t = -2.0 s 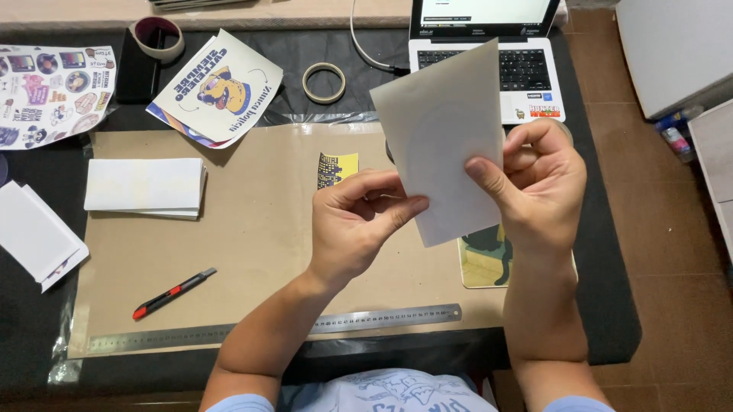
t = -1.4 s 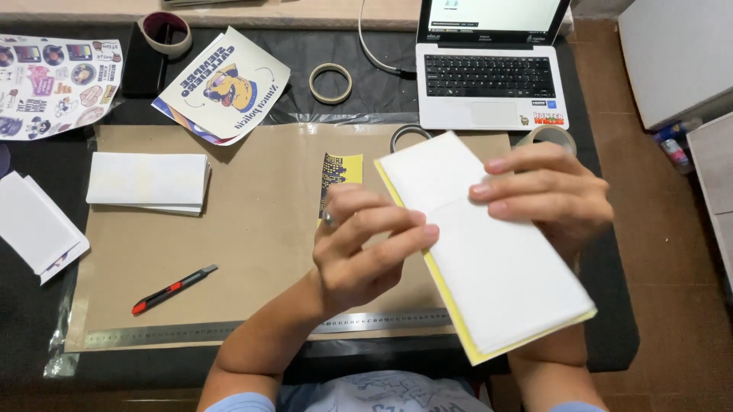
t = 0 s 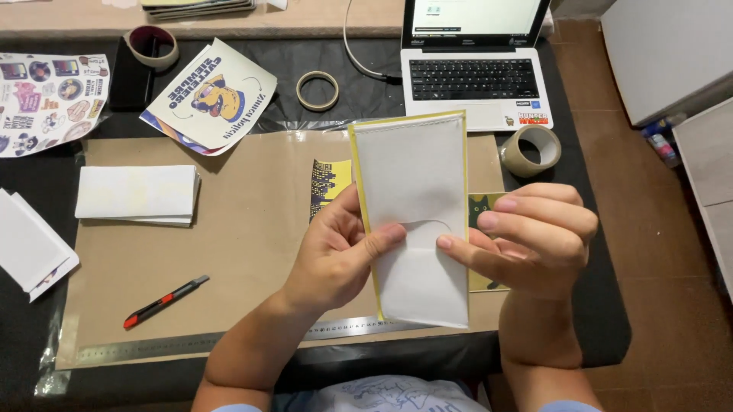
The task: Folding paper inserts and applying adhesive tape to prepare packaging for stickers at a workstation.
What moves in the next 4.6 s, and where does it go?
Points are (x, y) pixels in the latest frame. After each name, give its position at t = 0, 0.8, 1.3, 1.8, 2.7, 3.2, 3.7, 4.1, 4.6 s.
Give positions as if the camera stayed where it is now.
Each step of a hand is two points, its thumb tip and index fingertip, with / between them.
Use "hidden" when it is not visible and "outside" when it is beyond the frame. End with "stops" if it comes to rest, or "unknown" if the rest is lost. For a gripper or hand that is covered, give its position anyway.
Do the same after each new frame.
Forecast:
white folded insert with yellow backing sheet: (413, 217) (393, 180) (404, 181) (361, 146) (205, 106) (345, 157) (354, 145) (350, 164) (321, 198)
yellow Batman print sheet with white back: (330, 197) (330, 197) (330, 197) (330, 197) (330, 197) (354, 211) (392, 156) (353, 222) (330, 281)
left hand: (396, 230)/(398, 190) (385, 201)/(388, 184) (403, 201)/(422, 177) (371, 164)/(387, 125) (227, 113)/(219, 75) (357, 168)/(383, 142) (378, 185)/(394, 165) (369, 191)/(405, 150) (343, 223)/(371, 193)
right hand: (455, 228)/(449, 247) (432, 194)/(457, 160) (442, 184)/(436, 167) (451, 147)/(447, 122) (361, 222)/(340, 197) (399, 204)/(406, 196) (429, 167)/(438, 157) (413, 227)/(428, 220) (408, 282)/(403, 270)

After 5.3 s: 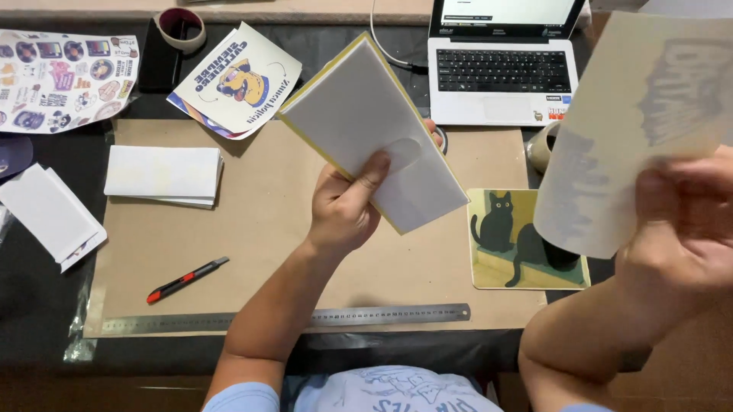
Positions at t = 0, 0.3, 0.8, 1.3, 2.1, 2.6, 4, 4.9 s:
white folded insert with yellow backing sheet: (372, 135) (374, 139) (393, 149) (398, 150) (393, 144) (393, 148) (326, 131) (320, 144)
yellow Batman print sheet with white back: (636, 135) (445, 155) (421, 150) (404, 147) (392, 141) (393, 145) (328, 125) (322, 140)
left hand: (386, 156)/(407, 116) (400, 168)/(415, 151) (406, 175)/(423, 165) (405, 186)/(421, 160) (402, 190)/(416, 166) (403, 189)/(422, 166) (347, 146)/(325, 100) (347, 153)/(312, 114)
right hand: (647, 168)/(669, 174) (468, 191)/(480, 162) (427, 179)/(448, 149) (416, 194)/(427, 151) (412, 194)/(418, 145) (422, 166)/(420, 149) (416, 171)/(446, 177) (411, 160)/(416, 164)

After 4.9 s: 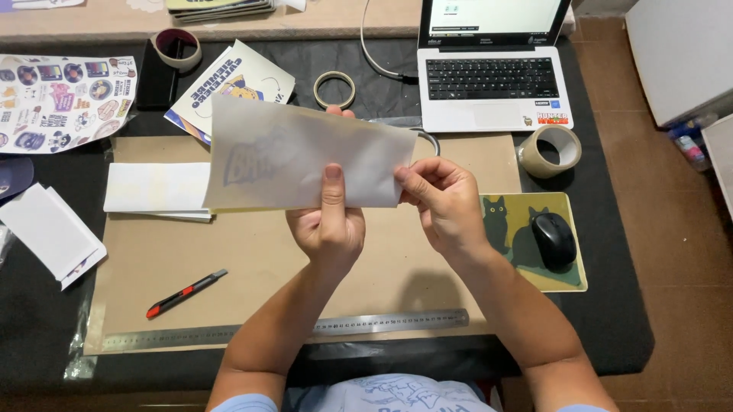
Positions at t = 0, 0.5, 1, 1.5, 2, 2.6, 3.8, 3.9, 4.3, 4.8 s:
white folded insert with yellow backing sheet: (309, 158) (316, 140) (314, 137) (309, 131) (313, 131) (312, 131) (349, 142) (357, 141) (384, 146) (409, 154)
yellow Batman print sheet with white back: (309, 154) (316, 136) (314, 134) (309, 128) (313, 128) (312, 128) (350, 145) (358, 145) (385, 151) (410, 160)
left hand: (336, 166)/(300, 130) (339, 137)/(320, 120) (331, 133)/(318, 117) (319, 127)/(308, 108) (327, 132)/(315, 107) (328, 139)/(314, 108) (310, 146)/(294, 119) (312, 146)/(294, 119) (312, 159)/(306, 145) (316, 170)/(315, 165)
right hand: (400, 170)/(406, 174) (400, 159)/(404, 165) (401, 158)/(402, 163) (403, 169)/(405, 157) (405, 170)/(406, 157) (394, 179)/(404, 172) (415, 176)/(418, 146) (420, 177)/(424, 146) (446, 178)/(455, 150) (474, 172)/(480, 147)

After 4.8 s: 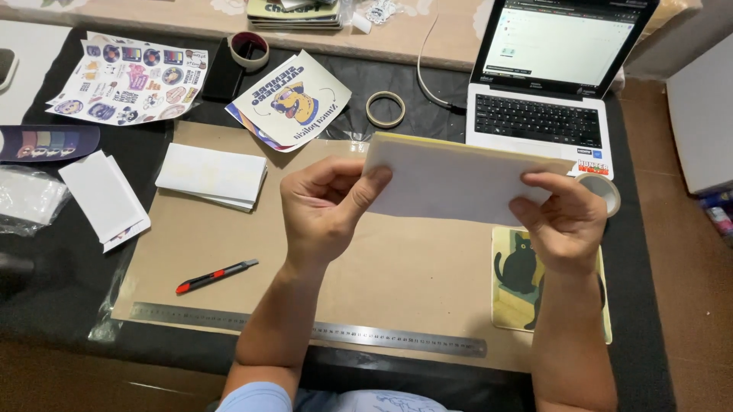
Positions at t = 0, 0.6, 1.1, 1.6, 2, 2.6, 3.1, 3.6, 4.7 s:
white folded insert with yellow backing sheet: (464, 175) (464, 184) (466, 180) (480, 164) (476, 168) (469, 170) (468, 170) (440, 167) (429, 169)
yellow Batman print sheet with white back: (464, 181) (464, 191) (466, 187) (480, 170) (476, 174) (469, 174) (468, 174) (440, 168) (429, 171)
left hand: (385, 175)/(381, 170) (394, 184)/(392, 176) (395, 180)/(388, 172) (394, 177)/(390, 174) (394, 169)/(387, 178) (392, 167)/(380, 182) (395, 167)/(366, 167) (418, 177)/(408, 132) (356, 155)/(368, 126)
right hand: (518, 203)/(529, 180) (521, 209)/(533, 187) (525, 209)/(533, 188) (530, 198)/(542, 175) (530, 202)/(539, 179) (516, 202)/(535, 178) (520, 200)/(538, 178) (496, 198)/(512, 170) (487, 202)/(503, 174)

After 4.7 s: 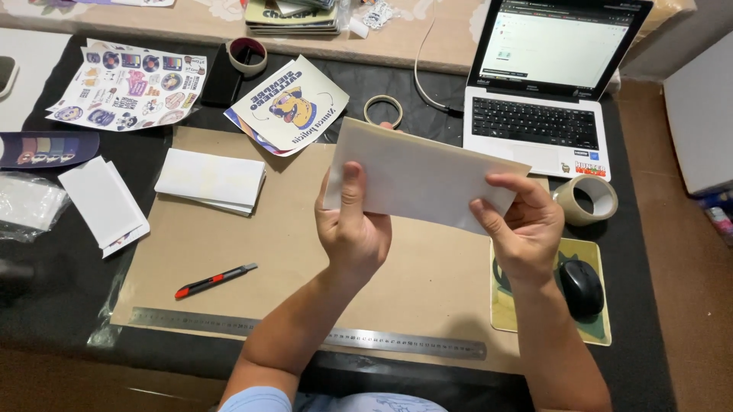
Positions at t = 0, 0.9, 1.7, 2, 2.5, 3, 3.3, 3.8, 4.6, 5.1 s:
white folded insert with yellow backing sheet: (424, 175) (433, 180) (439, 168) (444, 169) (431, 174) (433, 185) (430, 166) (411, 161) (366, 166) (272, 182)
yellow Batman print sheet with white back: (424, 177) (433, 183) (438, 172) (442, 175) (430, 178) (432, 191) (429, 171) (411, 164) (363, 172) (270, 189)
left hand: (350, 162)/(362, 134) (405, 196)/(402, 166) (364, 155)/(362, 146) (369, 154)/(365, 143) (356, 158)/(349, 147) (351, 172)/(340, 163) (405, 183)/(406, 156) (353, 146)/(359, 127) (345, 163)/(339, 150) (248, 178)/(218, 168)
right hand: (483, 206)/(498, 179) (490, 207)/(509, 180) (499, 200)/(560, 165) (500, 205)/(575, 166) (497, 212)/(524, 199) (501, 221)/(526, 207) (487, 201)/(510, 184) (465, 198)/(484, 179) (417, 219)/(434, 196) (418, 203)/(429, 185)

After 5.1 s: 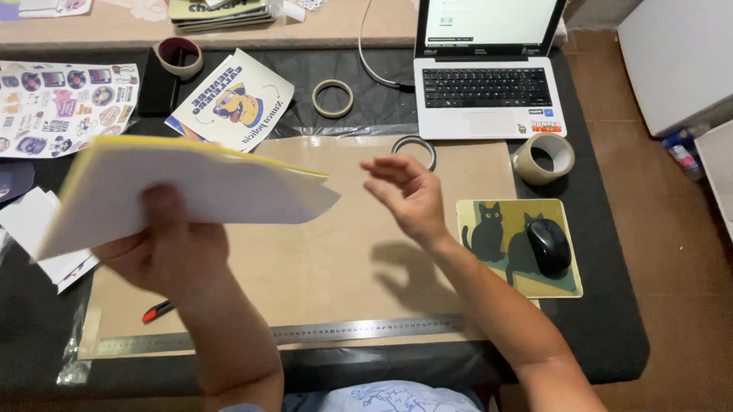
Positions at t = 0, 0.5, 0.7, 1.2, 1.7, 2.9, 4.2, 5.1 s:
white folded insert with yellow backing sheet: (189, 187) outside (81, 231) (202, 204) (258, 215) (129, 284) (273, 195) (307, 189)
yellow Batman print sheet with white back: (189, 195) outside (86, 237) (201, 210) (261, 218) (138, 285) (274, 197) (307, 190)
left hand: (159, 187)/(121, 180) outside (67, 213)/(13, 244) (175, 199)/(180, 188) (266, 211)/(262, 201) (117, 256)/(90, 249) (258, 167)/(263, 164) (283, 142)/(288, 163)
right hand: (367, 185)/(375, 165) (325, 161)/(322, 150) (249, 198)/(243, 126) (254, 239)/(262, 222) (290, 247)/(293, 225) (265, 275)/(261, 254) (300, 237)/(304, 209) (330, 247)/(306, 173)

